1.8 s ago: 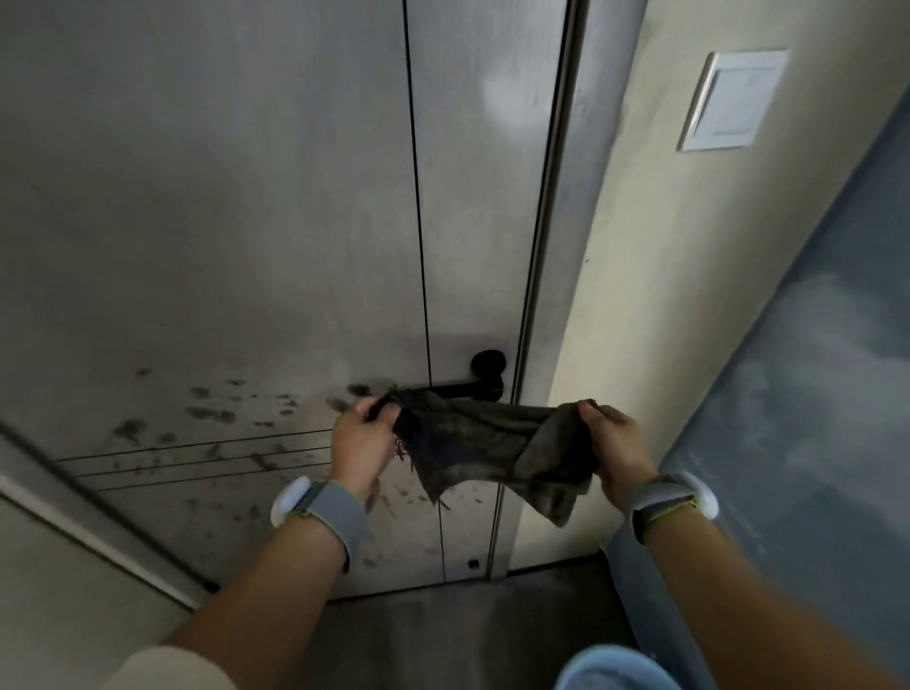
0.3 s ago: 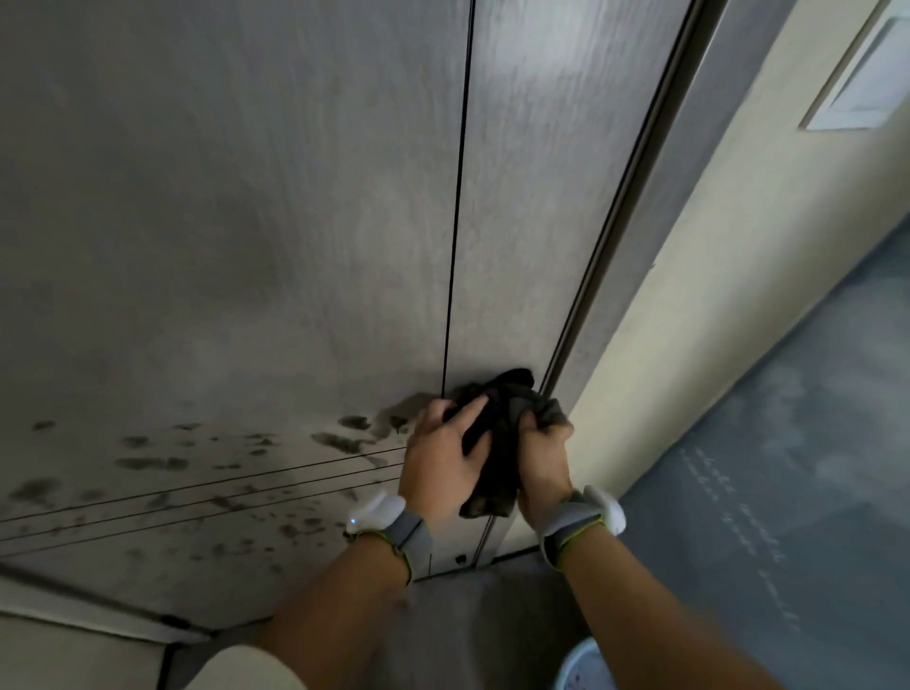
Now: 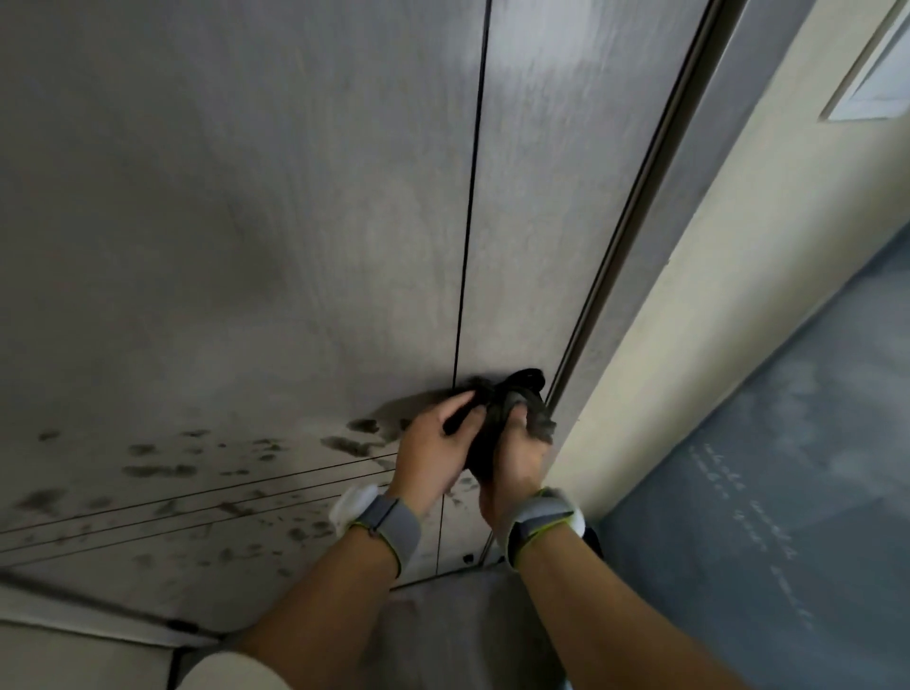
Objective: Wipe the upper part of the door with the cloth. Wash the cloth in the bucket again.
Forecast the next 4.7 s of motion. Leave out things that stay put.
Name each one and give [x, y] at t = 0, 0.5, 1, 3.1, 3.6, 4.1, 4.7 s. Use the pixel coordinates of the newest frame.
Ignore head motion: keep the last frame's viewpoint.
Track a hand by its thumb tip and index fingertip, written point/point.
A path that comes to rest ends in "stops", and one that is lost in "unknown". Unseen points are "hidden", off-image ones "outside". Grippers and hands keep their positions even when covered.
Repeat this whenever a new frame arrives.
dark gray-brown frayed cloth: [492, 424] [424, 492] [501, 436] hidden outside outside outside
left hand: [480, 408]/[479, 390] [403, 473]/[409, 451] [473, 476]/[474, 443] outside [603, 684]/[610, 687] [615, 664]/[623, 677] [626, 675]/[640, 685]
right hand: [515, 404]/[514, 415] [447, 466]/[453, 457] [506, 426]/[544, 413] unknown

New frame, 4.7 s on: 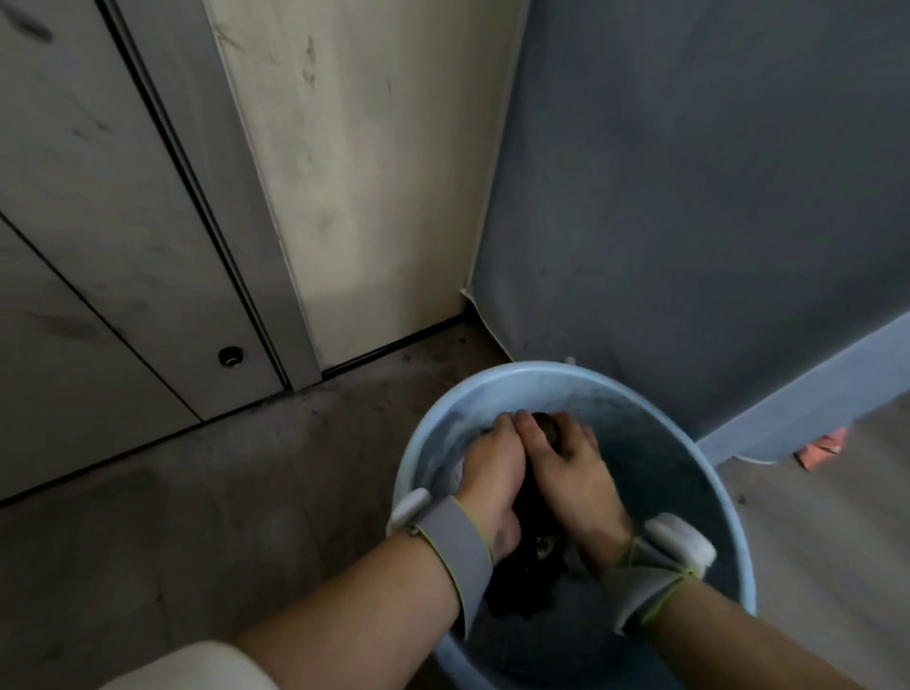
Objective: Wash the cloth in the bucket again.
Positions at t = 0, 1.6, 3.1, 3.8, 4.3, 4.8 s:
dark gray-brown frayed cloth: [532, 519] [492, 547] [566, 444] [550, 464] [560, 437] [541, 462]
left hand: [517, 418]/[547, 427] [501, 462]/[506, 463] [558, 423]/[547, 393] [515, 408]/[534, 405] [597, 403]/[558, 404] [525, 405]/[539, 429]
right hand: [522, 410]/[525, 421] [499, 513]/[501, 495] [564, 418]/[537, 418] [548, 434]/[522, 436] [575, 409]/[544, 420] [548, 405]/[536, 415]

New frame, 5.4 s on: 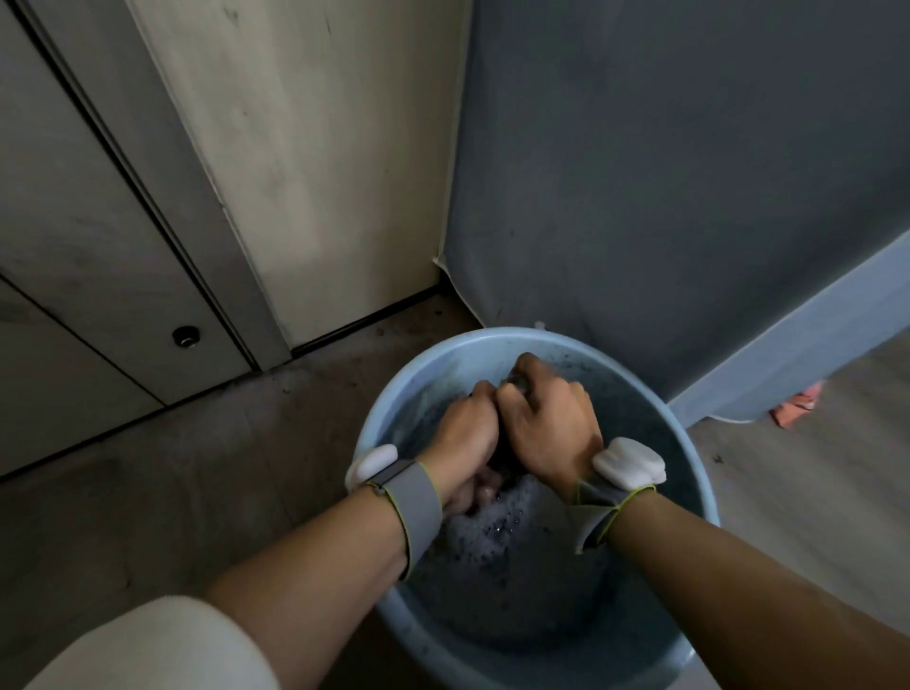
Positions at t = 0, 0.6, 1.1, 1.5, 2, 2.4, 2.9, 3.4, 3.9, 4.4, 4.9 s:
dark gray-brown frayed cloth: [505, 434] [551, 417] [536, 402] [520, 422] [513, 435] [543, 412] [541, 421] [523, 405] [536, 427] [520, 439] [523, 402]
left hand: [481, 388]/[509, 426] [546, 390]/[528, 392] [525, 352]/[514, 370] [488, 370]/[510, 410] [492, 386]/[521, 424] [535, 384]/[517, 382] [551, 384]/[525, 376] [502, 363]/[499, 393] [508, 381]/[532, 414] [494, 403]/[514, 433] [495, 408]/[497, 369]
right hand: [498, 381]/[512, 393] [555, 367]/[511, 385] [529, 364]/[518, 370] [529, 363]/[533, 398] [514, 364]/[526, 397] [557, 350]/[511, 393] [518, 376]/[501, 386] [528, 359]/[524, 387] [540, 368]/[549, 402] [520, 378]/[535, 399] [554, 349]/[535, 349]

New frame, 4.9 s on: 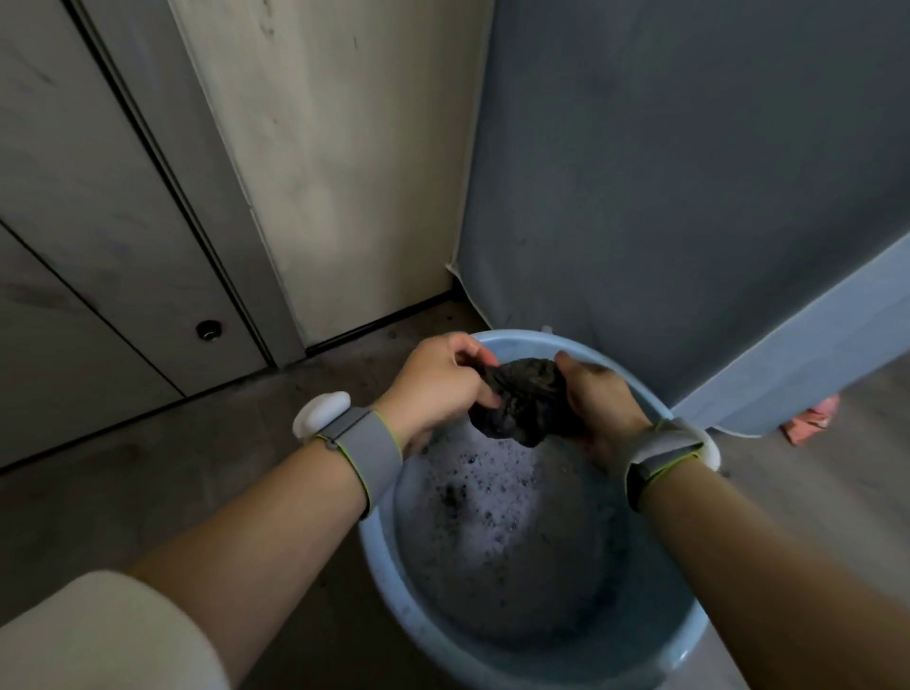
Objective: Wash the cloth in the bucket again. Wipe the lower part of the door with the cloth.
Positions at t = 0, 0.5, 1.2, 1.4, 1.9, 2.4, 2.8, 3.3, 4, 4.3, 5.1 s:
dark gray-brown frayed cloth: [525, 400] [484, 340] hidden hidden hidden hidden hidden hidden hidden hidden hidden
left hand: [497, 404]/[499, 366] [441, 326]/[429, 318] unknown
right hand: [557, 350]/[538, 350] [534, 321]/[527, 334] unknown

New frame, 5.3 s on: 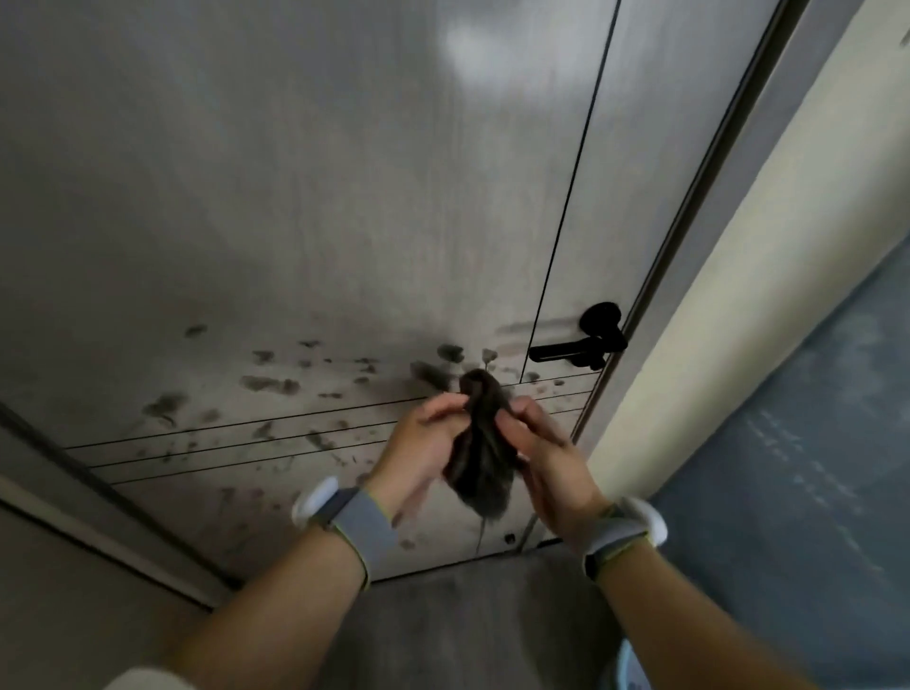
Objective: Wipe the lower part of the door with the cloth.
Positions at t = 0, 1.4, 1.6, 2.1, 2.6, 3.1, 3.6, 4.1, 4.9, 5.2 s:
dark gray-brown frayed cloth: [481, 444] [541, 369] [528, 368] [558, 375] [478, 360] [432, 361] [449, 360] [442, 352] [258, 353] [256, 328]
left hand: [465, 421]/[481, 405] [416, 425]/[418, 379] [419, 427]/[417, 377] [422, 425]/[418, 376] [409, 420]/[413, 378] [390, 413]/[373, 375] [382, 419]/[377, 386] [290, 430]/[273, 396] [238, 439]/[210, 391] [228, 432]/[207, 397]
right hand: [496, 422]/[500, 425] [516, 387]/[546, 354] [522, 377]/[526, 350] [518, 367]/[550, 331] [452, 372]/[478, 339] [429, 383]/[421, 359] [454, 365]/[447, 342] [441, 359]/[438, 327] [267, 377]/[216, 345] [241, 348]/[216, 296]

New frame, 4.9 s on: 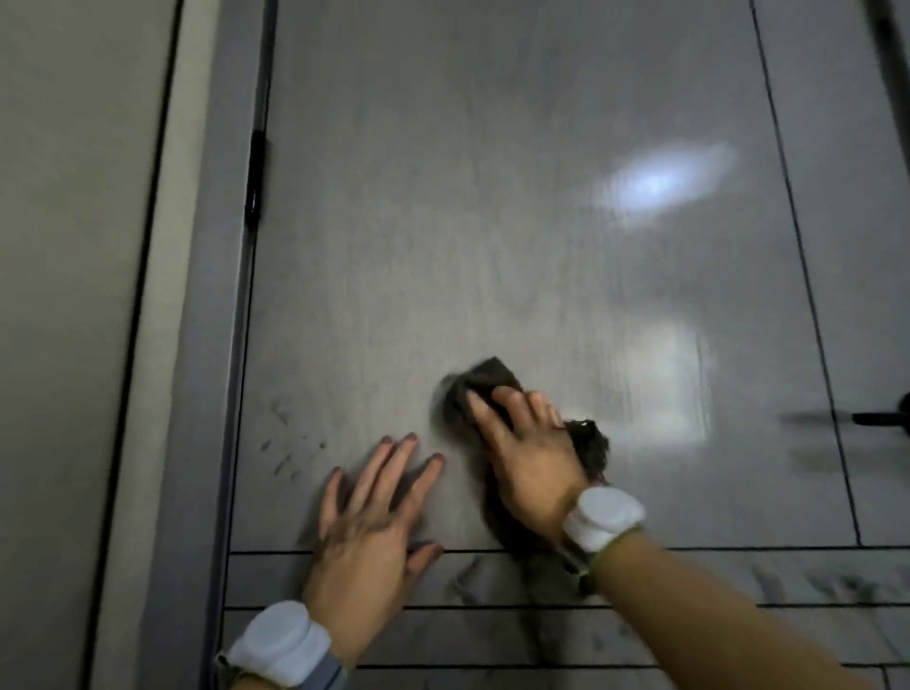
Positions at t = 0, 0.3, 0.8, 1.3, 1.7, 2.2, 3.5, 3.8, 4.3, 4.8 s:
dark gray-brown frayed cloth: [503, 420] [510, 386] [400, 413] [301, 461] [282, 455] [358, 524] [609, 521] [718, 466] [786, 510] outside
left hand: [441, 573]/[438, 469] [433, 552]/[441, 463] [356, 576]/[353, 503] [313, 625]/[319, 559] [309, 626]/[317, 563] [268, 660]/[314, 581] [570, 629]/[558, 548] [527, 666]/[534, 571] [638, 657]/[640, 560] [872, 661]/[848, 565]
right hand: [499, 469]/[471, 396] [485, 419]/[487, 344] [376, 443]/[355, 378] [276, 482]/[231, 454] [272, 490]/[212, 446] [369, 569]/[322, 542] [597, 555]/[564, 489] [704, 508]/[676, 428] [771, 574]/[747, 473] outside

